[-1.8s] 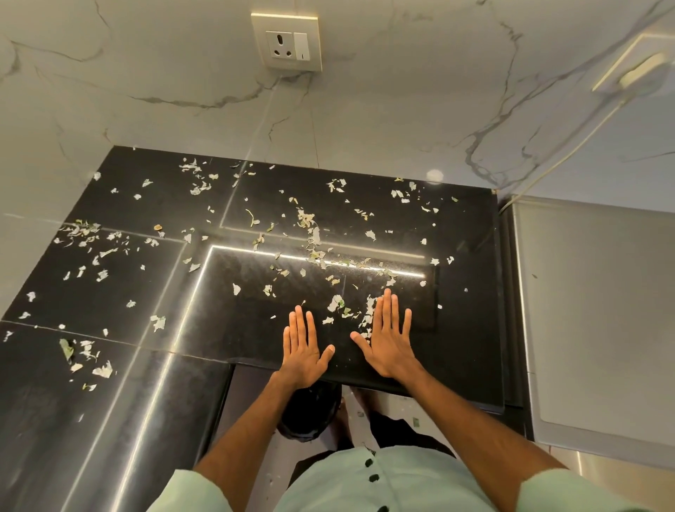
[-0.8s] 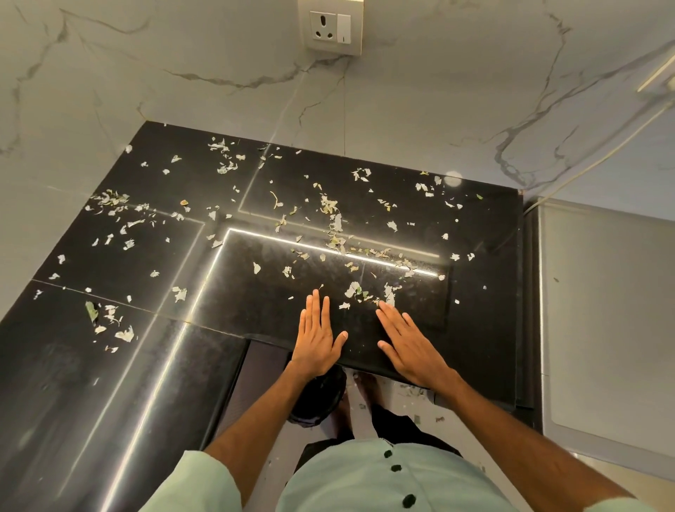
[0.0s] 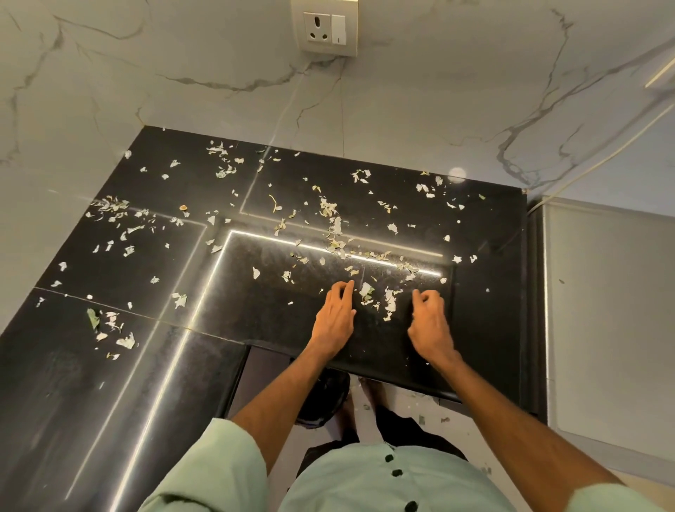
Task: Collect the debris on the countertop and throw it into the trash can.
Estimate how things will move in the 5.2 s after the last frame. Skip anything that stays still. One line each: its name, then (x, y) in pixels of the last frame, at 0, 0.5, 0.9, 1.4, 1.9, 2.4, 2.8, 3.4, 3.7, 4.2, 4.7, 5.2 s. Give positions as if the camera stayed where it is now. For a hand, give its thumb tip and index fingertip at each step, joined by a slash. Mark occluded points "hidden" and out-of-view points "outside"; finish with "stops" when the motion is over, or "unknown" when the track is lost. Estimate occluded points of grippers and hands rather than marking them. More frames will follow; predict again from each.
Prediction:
left hand: (353, 311)/(349, 281) (362, 296)/(363, 297) (361, 292)/(362, 298) (364, 286)/(360, 299) (374, 292)/(368, 288) (356, 301)/(357, 289) (345, 319)/(345, 306) (359, 288)/(363, 282) (348, 284)/(355, 265) (366, 301)/(377, 285) (337, 303)/(346, 288) (350, 313)/(355, 291)
right hand: (423, 323)/(415, 299) (391, 314)/(385, 313) (389, 306)/(387, 301) (393, 291)/(391, 285) (451, 281)/(451, 262) (420, 307)/(410, 278) (423, 286)/(408, 262) (428, 316)/(421, 283) (397, 313)/(386, 284) (387, 315)/(379, 294) (391, 308)/(368, 287) (379, 321)/(375, 284)

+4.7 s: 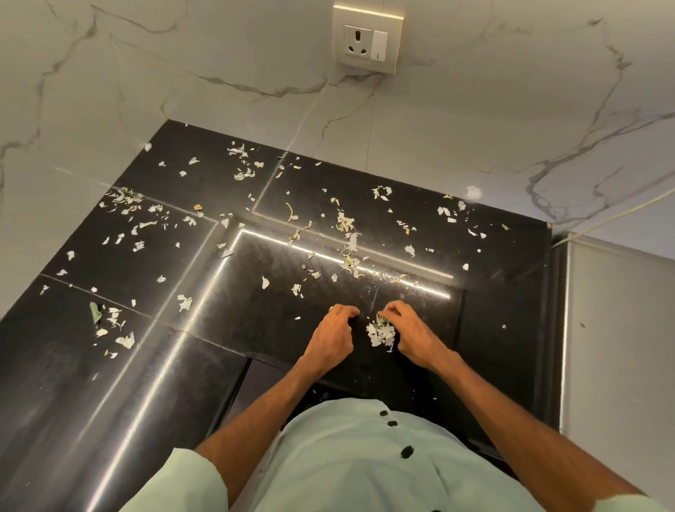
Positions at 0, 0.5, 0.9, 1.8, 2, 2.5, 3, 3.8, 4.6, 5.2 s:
bunch of white vegetable scraps: (381, 333) (380, 331) (373, 326) (354, 316) (351, 315) (334, 322) (325, 338) (311, 334) (317, 334) (324, 339)
left hand: (347, 325)/(356, 309) (359, 336)/(365, 314) (341, 310)/(346, 311) (352, 296)/(371, 299) (350, 294)/(362, 297) (333, 302)/(334, 306) (324, 315)/(327, 321) (308, 311)/(311, 317) (313, 314)/(315, 318) (317, 319)/(325, 318)
right hand: (401, 336)/(380, 311) (389, 348)/(387, 308) (374, 347)/(366, 318) (359, 316)/(344, 319) (359, 309)/(343, 306) (415, 389)/(449, 356) (371, 344)/(405, 319) (368, 368)/(369, 330) (391, 365)/(415, 321) (379, 351)/(365, 319)

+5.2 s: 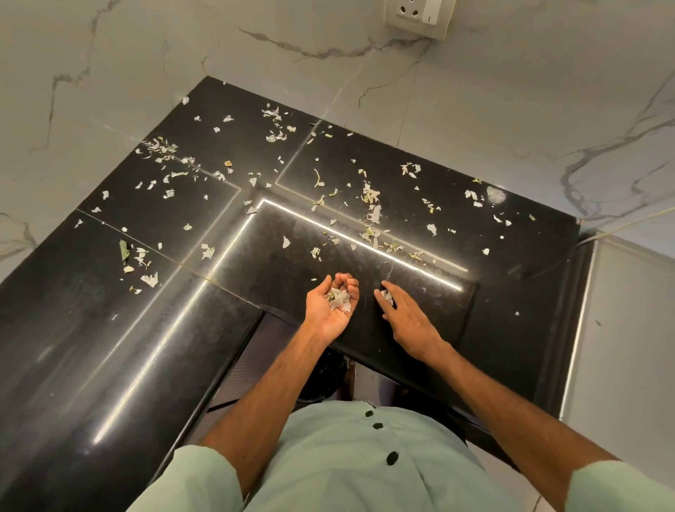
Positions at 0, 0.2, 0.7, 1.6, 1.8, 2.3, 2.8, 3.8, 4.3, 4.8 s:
bunch of white vegetable scraps: (339, 299) (342, 300) (339, 302) (360, 289) (362, 288) (348, 289) (334, 287) (351, 293) (360, 285) (375, 289)
left hand: (334, 279)/(342, 278) (336, 281)/(346, 280) (333, 284)/(344, 282) (357, 273)/(374, 269) (356, 274)/(372, 271) (346, 275)/(356, 271) (331, 273)/(342, 269) (347, 278)/(366, 276) (358, 271)/(373, 269) (376, 274)/(389, 270)
right hand: (389, 320)/(380, 287) (391, 332)/(385, 306) (382, 326)/(385, 326) (374, 279)/(357, 276) (370, 275)/(364, 269) (384, 350)/(425, 323) (380, 330)/(387, 306) (359, 280)/(355, 275) (380, 272)/(375, 265) (483, 307)/(514, 292)

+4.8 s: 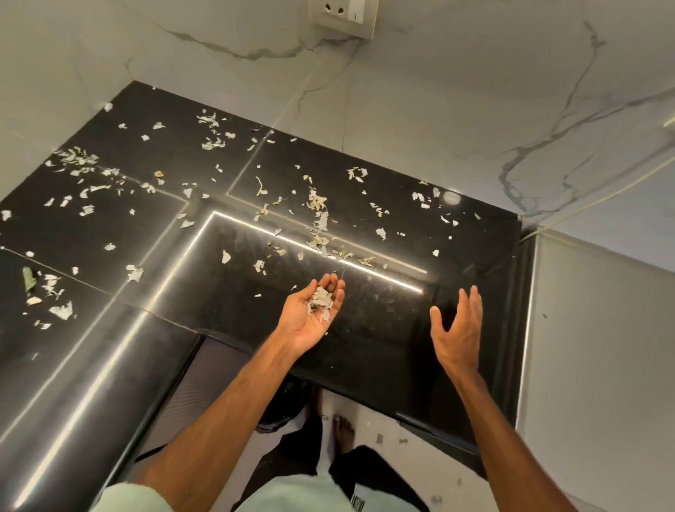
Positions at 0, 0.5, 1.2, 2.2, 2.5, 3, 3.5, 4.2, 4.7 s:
bunch of white vegetable scraps: (321, 301) (335, 293) (277, 302) (316, 275) (338, 261) (344, 242) (348, 244) stops
small clump of white and green scraps: hidden hidden hidden (387, 234) (387, 224) (398, 233) (417, 229) stops
left hand: (321, 285)/(334, 280) (332, 275)/(342, 270) (272, 286)/(281, 278) (314, 259)/(322, 253) (335, 245)/(345, 241) (343, 228)/(351, 222) (346, 229)/(355, 223) stops
right hand: (435, 310)/(464, 293) (401, 276)/(440, 268) (302, 373)/(290, 339) (348, 267)/(354, 238) (357, 241)/(368, 215) (351, 230)/(359, 203) (372, 206)/(396, 190) (417, 200)/(432, 193) (423, 191)/(424, 191)

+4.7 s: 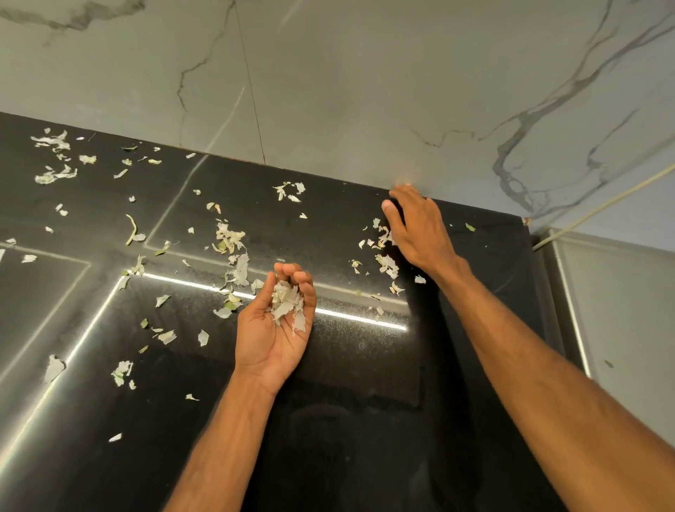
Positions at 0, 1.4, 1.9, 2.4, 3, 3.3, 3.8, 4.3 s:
small clump of white and green scraps: (384, 255) (388, 246) (373, 260) (384, 277) (392, 275) (377, 256) (371, 256) (396, 269)
right hand: (389, 201)/(390, 202) (388, 256)/(408, 223) (353, 255)/(353, 228) (329, 322)/(336, 267) (370, 299)/(444, 246) (352, 261)/(415, 221) (350, 254)/(352, 243) (389, 287)/(409, 239)

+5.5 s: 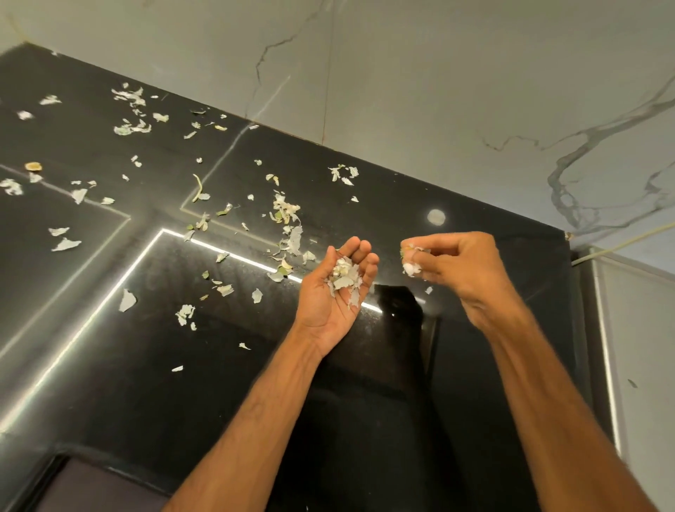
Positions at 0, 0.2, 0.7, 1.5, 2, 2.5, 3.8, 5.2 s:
small clump of white and green scraps: (411, 264) (379, 271) hidden hidden hidden hidden hidden hidden
right hand: (407, 256)/(406, 241) (379, 260)/(377, 247) (358, 263)/(363, 236) (353, 298)/(351, 239) (399, 265)/(404, 242) (420, 243)/(458, 227) (410, 266)/(390, 239) (352, 272)/(346, 257)

